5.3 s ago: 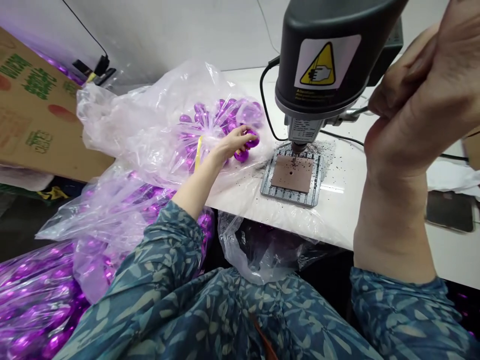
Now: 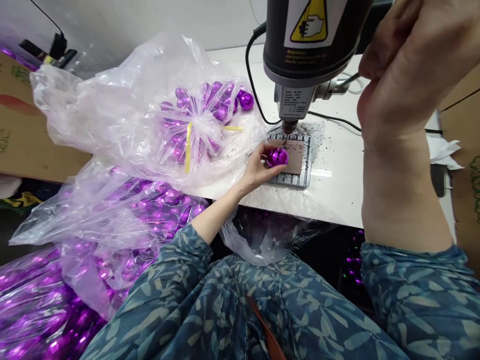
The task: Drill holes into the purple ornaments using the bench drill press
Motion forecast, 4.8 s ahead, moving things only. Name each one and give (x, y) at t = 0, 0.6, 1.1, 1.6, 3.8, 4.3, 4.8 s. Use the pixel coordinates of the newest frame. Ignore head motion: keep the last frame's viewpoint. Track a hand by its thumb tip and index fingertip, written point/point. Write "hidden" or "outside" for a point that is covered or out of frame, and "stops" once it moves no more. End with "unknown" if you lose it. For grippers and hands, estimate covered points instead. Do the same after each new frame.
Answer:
purple ball ornament: (246, 101) (247, 112) (248, 120) (278, 144) (269, 222) hidden hidden

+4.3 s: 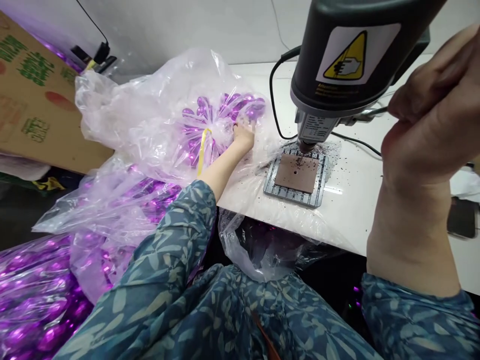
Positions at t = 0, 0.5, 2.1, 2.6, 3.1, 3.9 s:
drill press feed lever: hidden (378, 113) hidden hidden hidden (368, 129)
purple ball ornament: hidden (253, 134) (295, 165) stops

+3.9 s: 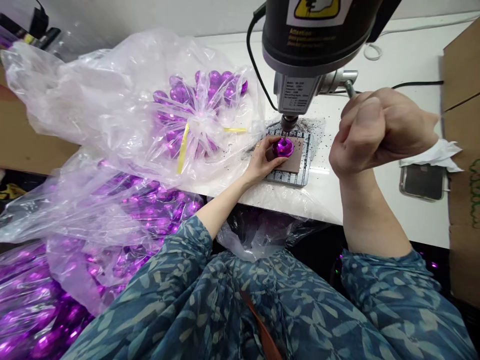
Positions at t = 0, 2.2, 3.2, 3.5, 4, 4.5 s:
drill press feed lever: (350, 90) (364, 60) (364, 65) (364, 67) (365, 66) (358, 71)
purple ball ornament: hidden hidden (268, 145) (275, 145) (284, 147) (285, 148)

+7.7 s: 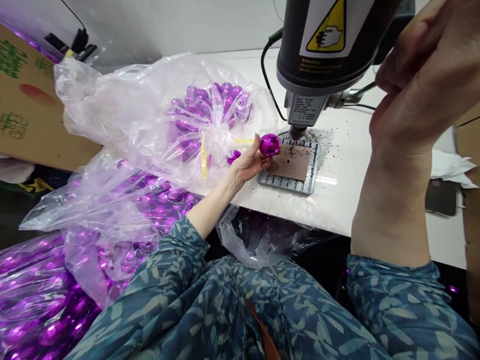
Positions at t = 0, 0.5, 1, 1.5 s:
purple ball ornament: (270, 146) (278, 148) (288, 155) (292, 157)
left hand: (264, 132)/(274, 145) (279, 146)/(272, 142) (292, 160)/(283, 149) (295, 165)/(289, 149)

